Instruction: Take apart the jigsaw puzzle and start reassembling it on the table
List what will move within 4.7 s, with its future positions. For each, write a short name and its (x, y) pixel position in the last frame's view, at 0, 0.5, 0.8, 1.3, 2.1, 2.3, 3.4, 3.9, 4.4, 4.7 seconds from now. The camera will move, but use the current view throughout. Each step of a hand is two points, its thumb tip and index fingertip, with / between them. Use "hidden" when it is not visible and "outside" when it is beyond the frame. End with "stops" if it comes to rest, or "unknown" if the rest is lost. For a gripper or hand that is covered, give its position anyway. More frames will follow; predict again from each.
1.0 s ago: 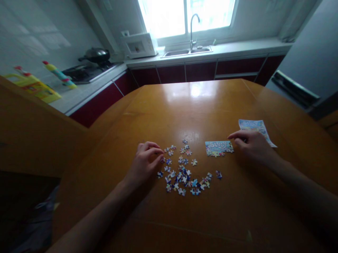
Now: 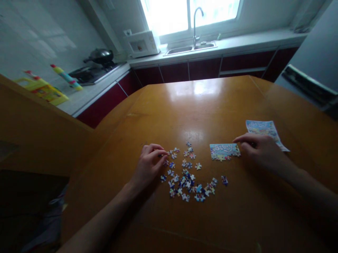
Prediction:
pinkish jigsaw piece: (186, 153) (186, 153) (186, 153) (185, 154) (220, 159) (221, 158) (229, 164) (227, 164) (229, 160) (228, 159)
left hand: (166, 155)/(167, 155) (168, 156)/(168, 156) (174, 157)/(175, 156) (184, 155)/(185, 155) (220, 162)/(219, 159) (219, 164)/(222, 156) (223, 170)/(229, 166) (224, 165)/(226, 165) (225, 162)/(229, 160) (224, 162)/(226, 165)
right hand: (241, 144)/(234, 145) (246, 139)/(236, 140) (245, 140)/(237, 141) (247, 139)/(238, 139) (222, 165)/(220, 160) (226, 163)/(219, 160) (232, 155)/(228, 156) (232, 147)/(231, 151) stops

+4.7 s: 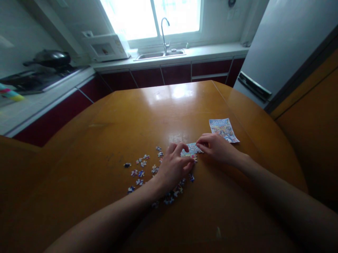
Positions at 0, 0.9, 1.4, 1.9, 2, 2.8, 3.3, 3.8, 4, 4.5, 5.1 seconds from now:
left hand: (192, 162)/(194, 165) (158, 144)/(168, 141) (147, 191)/(152, 189) (148, 190)/(158, 183) (147, 188)/(156, 182) (146, 200)/(149, 200) (152, 181)/(154, 179) (154, 180)/(151, 181) (153, 180)/(154, 180) (153, 181)/(154, 181) (153, 179)/(155, 178)
right hand: (198, 146)/(197, 150) (206, 133)/(202, 132) (196, 148)/(192, 147) (194, 152)/(190, 151) (194, 152)/(190, 151) (194, 152)/(191, 152) (206, 134)/(202, 135) (206, 134)/(203, 135) (206, 134)/(202, 135) (206, 134)/(202, 136) (209, 131)/(204, 132)

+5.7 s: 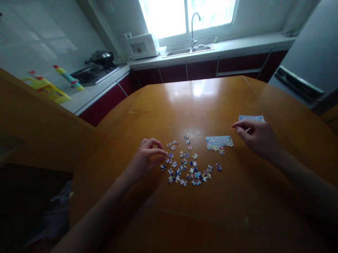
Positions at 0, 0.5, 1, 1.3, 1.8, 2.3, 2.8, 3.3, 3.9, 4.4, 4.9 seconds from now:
greenish jigsaw piece: hidden hidden hidden hidden hidden hidden (171, 180) (173, 185) (176, 188) stops
left hand: (167, 157)/(167, 157) (170, 172)/(171, 172) (170, 184)/(170, 181) (171, 183)/(173, 183) (170, 182)/(170, 182) (167, 184)/(167, 181) (169, 183)/(167, 183) (170, 187)/(170, 190) (177, 171)/(179, 172) (180, 169)/(184, 168) (183, 180)/(184, 177)
right hand: (237, 128)/(232, 129) (235, 130)/(232, 130) (235, 131)/(232, 130) (235, 130)/(232, 129) (235, 128)/(231, 129) (236, 128)/(232, 129) (236, 128)/(232, 129) (236, 128)/(232, 129) (212, 160)/(207, 160) (206, 178)/(204, 182) (204, 184)/(207, 188)

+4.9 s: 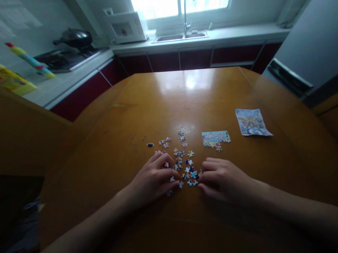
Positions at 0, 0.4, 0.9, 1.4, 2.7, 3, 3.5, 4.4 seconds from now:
left hand: (177, 182)/(178, 179) (173, 181)/(176, 185) (179, 192)/(176, 187) (179, 187)/(179, 187) unknown
right hand: (200, 185)/(204, 189) (200, 198)/(208, 196) (201, 191)/(208, 193) (200, 191)/(208, 193) (201, 176)/(209, 179) (209, 150)/(211, 157) (214, 148)/(210, 149) (212, 162)/(209, 167)

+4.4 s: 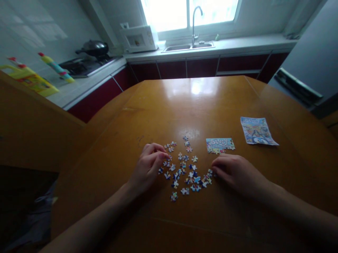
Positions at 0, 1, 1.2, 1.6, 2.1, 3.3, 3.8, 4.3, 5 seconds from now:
left hand: (163, 154)/(169, 159) (186, 158)/(187, 159) (185, 158)/(187, 159) (188, 160)/(184, 159) (166, 145)/(166, 145) (153, 149)/(154, 148) (154, 149)/(154, 148) (155, 149)/(156, 148) (153, 147)/(153, 147)
right hand: (216, 169)/(214, 173) (226, 148)/(221, 148) (226, 147)/(221, 148) (225, 148)/(221, 148) (226, 147)/(221, 148) (226, 147)/(223, 145) (225, 147)/(222, 146) (225, 146)/(222, 145) (216, 168)/(213, 171)

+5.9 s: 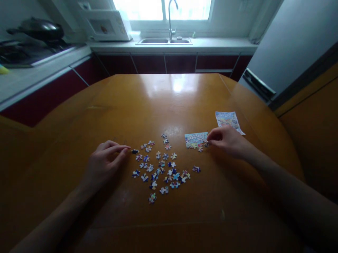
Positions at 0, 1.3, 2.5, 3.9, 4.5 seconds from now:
left hand: (129, 150)/(129, 150) (130, 150)/(130, 151) (142, 155)/(144, 153) (207, 141)/(210, 141) (208, 150)/(212, 152)
right hand: (209, 143)/(207, 145) (212, 140)/(213, 142) (207, 142)/(213, 144) (213, 125)/(213, 129) (214, 137)/(206, 140)

